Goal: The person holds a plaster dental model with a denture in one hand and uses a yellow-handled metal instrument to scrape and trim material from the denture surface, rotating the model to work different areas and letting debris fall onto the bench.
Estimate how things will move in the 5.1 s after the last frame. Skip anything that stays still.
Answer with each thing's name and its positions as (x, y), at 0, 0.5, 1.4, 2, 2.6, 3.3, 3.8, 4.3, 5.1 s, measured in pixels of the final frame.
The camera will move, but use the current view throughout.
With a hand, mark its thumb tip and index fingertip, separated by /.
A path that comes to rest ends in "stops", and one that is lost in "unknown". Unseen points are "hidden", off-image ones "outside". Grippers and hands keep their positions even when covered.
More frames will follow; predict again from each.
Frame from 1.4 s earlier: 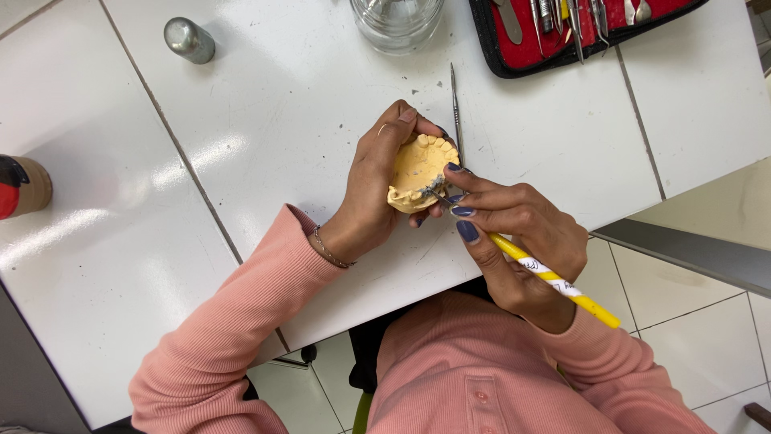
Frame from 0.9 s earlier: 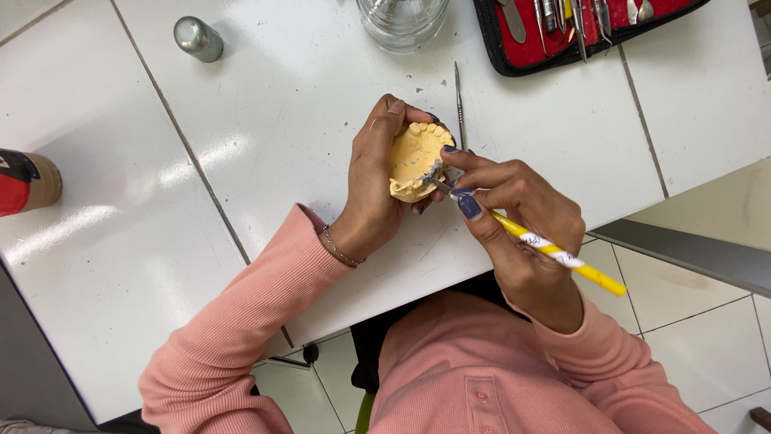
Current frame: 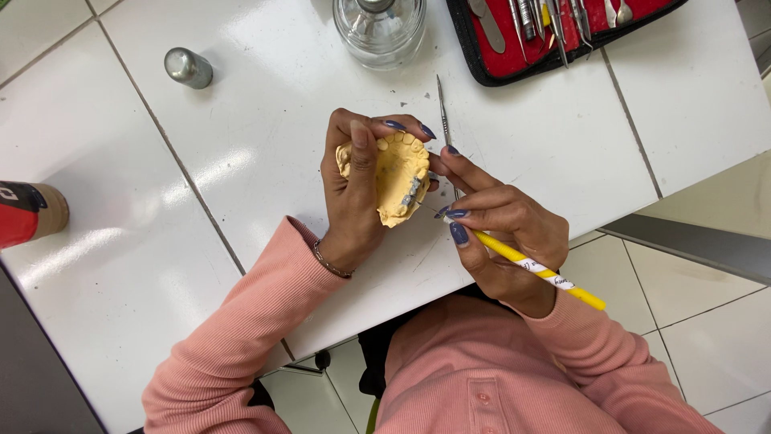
yellow plaster dental model: (393, 176) (387, 175) (375, 159) (375, 158) (377, 176) (373, 161) (365, 153) (370, 153) (372, 155)
yellow-handled scalpel: (516, 257) (499, 256) (455, 249) (458, 246) (518, 212) (500, 231) (501, 218) (539, 215) (487, 245)
left hand: (356, 134)/(384, 133) (351, 127)/(377, 134) (343, 108)/(375, 125) (346, 107)/(377, 122) (381, 147)/(374, 140) (358, 126)/(357, 115) (355, 95)/(370, 97) (362, 94)/(374, 96) (364, 100)/(379, 103)
right hand: (457, 224)/(466, 220) (442, 217)/(445, 215) (422, 205)/(429, 211) (419, 204)/(422, 206) (456, 188)/(470, 179) (442, 200)/(455, 195) (446, 196)/(460, 179) (471, 204)/(481, 183) (418, 209)/(434, 201)

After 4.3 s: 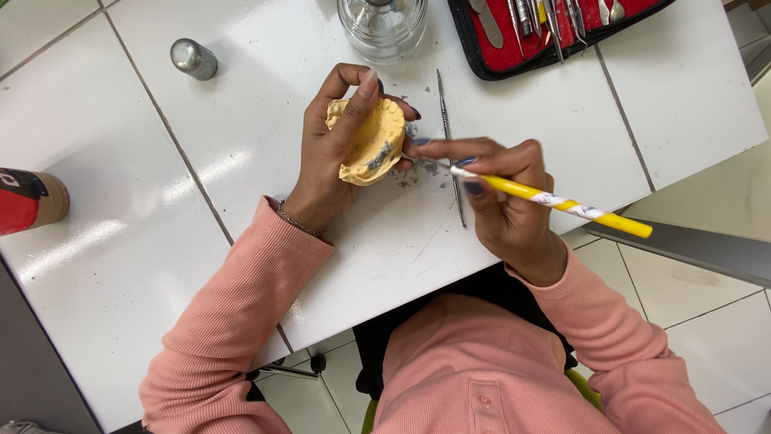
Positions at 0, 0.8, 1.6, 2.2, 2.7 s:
yellow plaster dental model: (370, 140) (372, 142) (379, 146) (384, 148) (386, 150)
yellow-handled scalpel: (535, 195) (484, 226) (464, 250) (458, 244) (482, 228)
left hand: (364, 81)/(374, 85) (365, 87)/(379, 91) (371, 94)/(380, 96) (377, 98)/(387, 108) (381, 101)/(389, 110)
right hand: (468, 185)/(479, 167) (417, 192)/(433, 183) (411, 197)/(421, 188) (410, 194)/(414, 190) (422, 183)/(433, 172)

